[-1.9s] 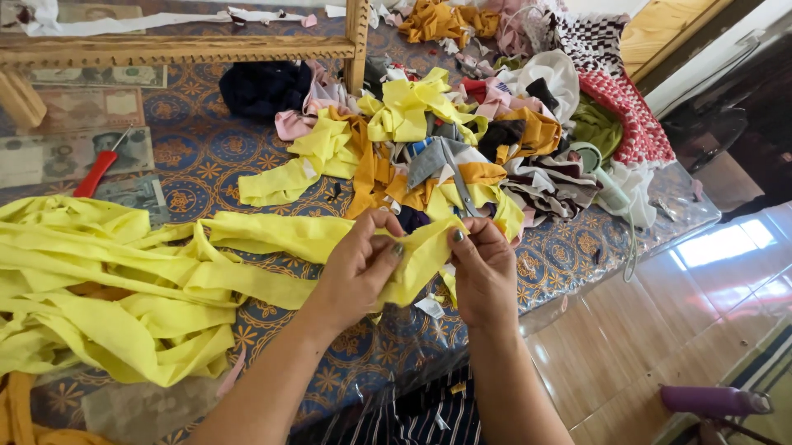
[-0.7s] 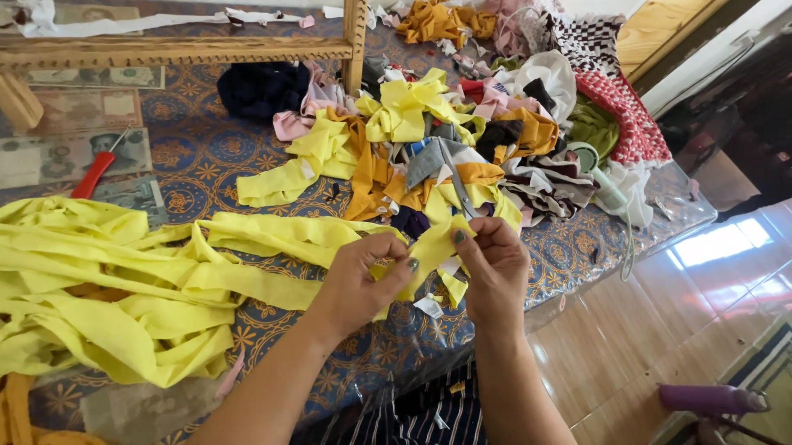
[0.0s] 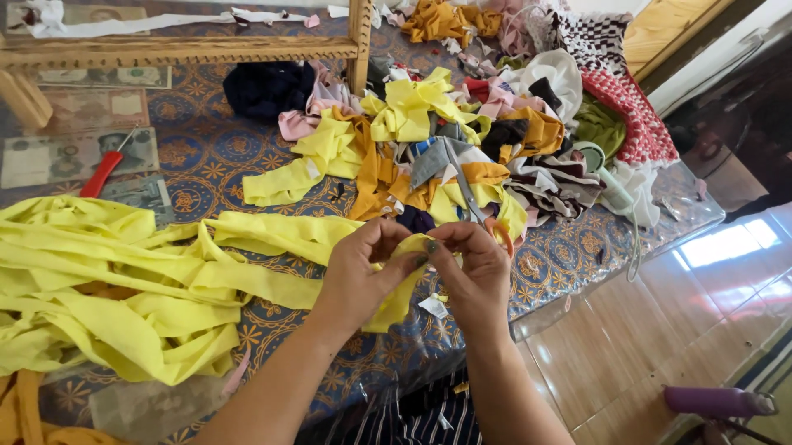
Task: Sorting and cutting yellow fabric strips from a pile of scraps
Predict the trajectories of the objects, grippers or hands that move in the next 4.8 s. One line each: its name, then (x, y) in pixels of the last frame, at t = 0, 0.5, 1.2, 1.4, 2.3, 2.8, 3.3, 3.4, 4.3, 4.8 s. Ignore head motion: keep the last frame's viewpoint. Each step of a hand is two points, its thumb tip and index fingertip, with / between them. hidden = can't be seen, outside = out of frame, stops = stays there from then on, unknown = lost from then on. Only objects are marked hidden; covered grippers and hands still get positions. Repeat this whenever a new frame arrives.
yellow fabric strip: (406, 262) (407, 259) (419, 258) (417, 257) (402, 241) (398, 242) (389, 235) (390, 238) (396, 239) (393, 244)
orange-handled scissors: (469, 199) (469, 199) (469, 199) (469, 199) (536, 182) (527, 199) (446, 293) (440, 289) (427, 289) (423, 293)
left hand: (427, 259)/(415, 246) (414, 247)/(412, 259) (415, 255)/(417, 265) (414, 250)/(416, 258) (400, 231)/(404, 220) (393, 230)/(394, 214) (382, 228)/(378, 206) (384, 229)/(378, 205) (392, 231)/(371, 189) (385, 221)/(383, 196)
right hand: (427, 243)/(431, 237) (426, 233)/(427, 220) (442, 224)/(441, 224) (458, 217)/(453, 213) (518, 223)/(528, 202) (505, 227)/(498, 217) (436, 331)/(419, 321) (430, 329)/(415, 320) (410, 325)/(409, 327) (407, 333)/(407, 336)

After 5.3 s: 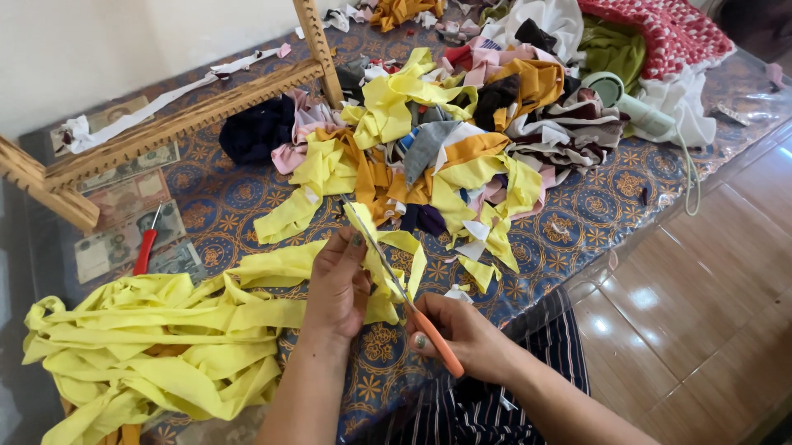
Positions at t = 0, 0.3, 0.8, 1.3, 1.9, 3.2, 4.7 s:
yellow fabric strip: (375, 253) (381, 257) (380, 256) (392, 270) (391, 267) (390, 265) (353, 278)
orange-handled scissors: (407, 300) (415, 298) (413, 296) (423, 289) (479, 172) (479, 180) (479, 180)
left hand: (361, 243)/(362, 239) (368, 247)/(366, 244) (364, 244)/(366, 244) (385, 253)/(382, 254) (382, 247)/(382, 245) (391, 249)/(381, 242) (334, 244)/(342, 208)
right hand: (410, 347)/(411, 336) (420, 340)/(421, 331) (416, 333)/(426, 334) (426, 323)/(436, 327) (488, 212)/(502, 202) (396, 233)/(394, 236) (396, 226)/(368, 162)

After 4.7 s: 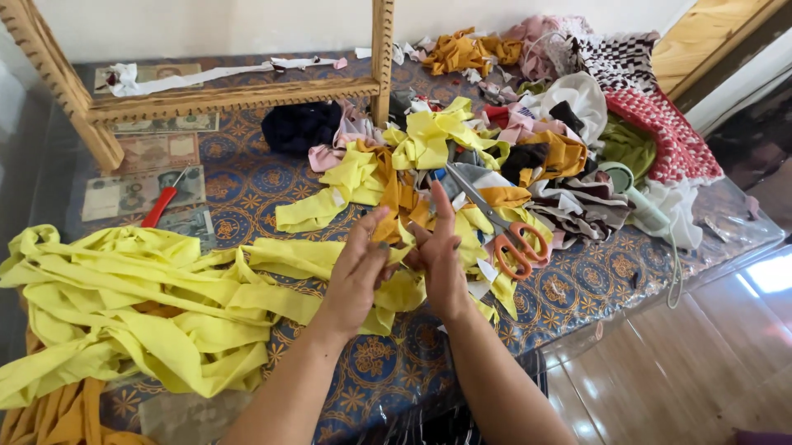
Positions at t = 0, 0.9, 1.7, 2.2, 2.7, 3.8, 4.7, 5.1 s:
yellow fabric strip: (398, 279) (386, 276) (390, 283) (381, 277) (379, 273) (398, 282) (391, 273) (392, 276)
left hand: (385, 246)/(396, 217) (366, 231)/(367, 233) (378, 259)/(379, 253) (371, 241)/(364, 239) (363, 226)/(360, 226) (392, 261)/(392, 262) (385, 243)/(386, 237) (397, 257)/(394, 237)
right hand: (465, 238)/(435, 182) (382, 260)/(385, 244) (397, 249)/(395, 231) (388, 265)/(380, 264) (393, 268)/(389, 268) (404, 246)/(404, 230) (402, 247)/(398, 248) (393, 255)/(394, 250)

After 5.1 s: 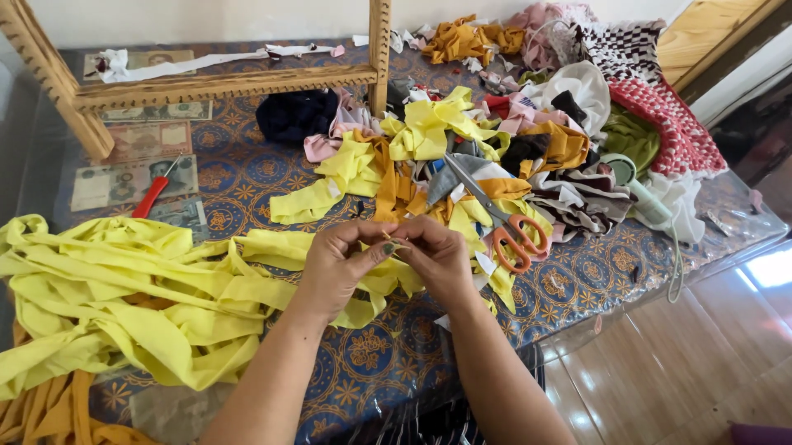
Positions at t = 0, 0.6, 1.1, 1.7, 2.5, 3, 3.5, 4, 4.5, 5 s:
yellow fabric strip: (390, 266) (387, 267) (386, 270) (375, 265) (364, 259) (365, 260) (374, 264) stops
left hand: (395, 246)/(392, 226) (380, 248)/(380, 243) (378, 244)/(383, 241) (374, 236)/(382, 240) (341, 215)/(347, 225) (357, 213)/(358, 206) (369, 239)/(373, 262) (371, 262)/(371, 249) (367, 252)/(374, 248) (364, 249)/(373, 241)
right hand: (391, 245)/(393, 240) (393, 242)/(391, 241) (390, 242)/(389, 242) (382, 245)/(385, 241) (382, 266)/(385, 275) (385, 258)/(386, 262) (385, 251)/(385, 248) (386, 257)/(384, 247) (387, 250)/(386, 249) (382, 248)/(380, 244)

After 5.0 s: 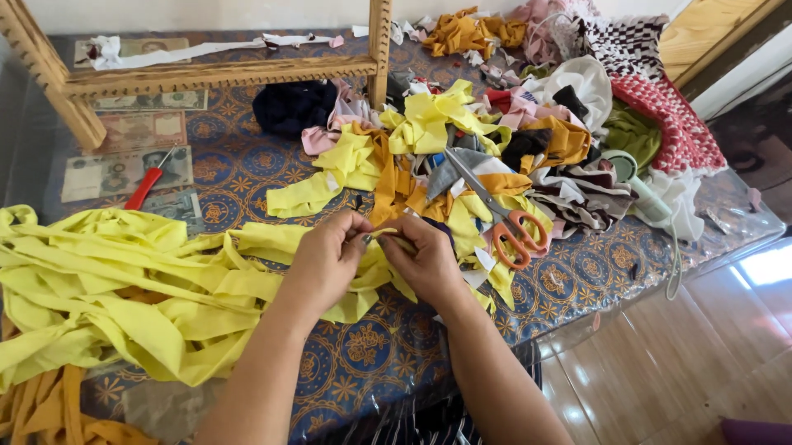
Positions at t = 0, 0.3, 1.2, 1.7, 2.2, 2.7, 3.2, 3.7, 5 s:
yellow fabric strip: (374, 260) (377, 255) (377, 257) (390, 245) (387, 247) (379, 252) (383, 255) (386, 254) (382, 265)
orange-handled scissors: (501, 213) (501, 213) (501, 213) (497, 205) (519, 198) (445, 277) (440, 276) (446, 275) (411, 253)
left hand: (364, 244)/(373, 236) (372, 249)/(372, 243) (374, 245)/(376, 236) (376, 238)/(378, 225) (385, 237)/(383, 228) (387, 241)/(387, 230) (387, 250)/(393, 240) (386, 241)/(384, 235) (379, 235)/(380, 233)
right hand: (382, 243)/(380, 239) (389, 244)/(389, 239) (383, 243)/(384, 235) (513, 223)/(519, 220) (522, 247)/(540, 234) (452, 331)/(466, 301) (447, 313)/(459, 300) (456, 304)/(463, 305) (419, 302)/(432, 266)

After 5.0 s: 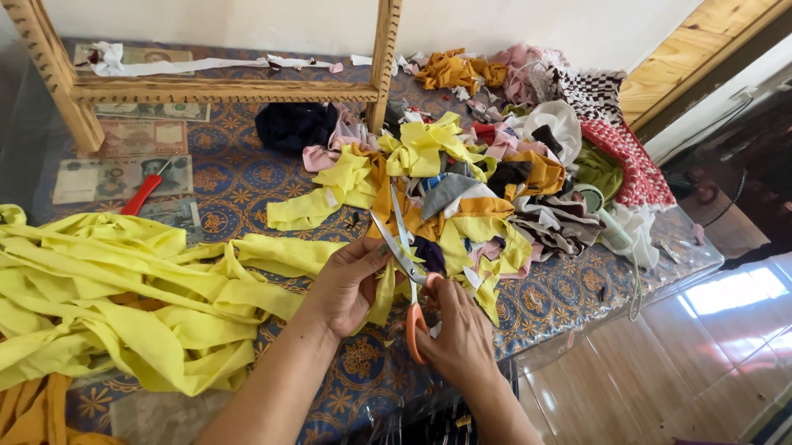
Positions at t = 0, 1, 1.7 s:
orange-handled scissors: (412, 272) (411, 281) (481, 237)
left hand: (383, 253)/(383, 251) (384, 252)/(384, 255) (391, 238)/(395, 236)
right hand: (415, 320)/(429, 285) (391, 337)/(426, 310) (497, 265)/(502, 254)

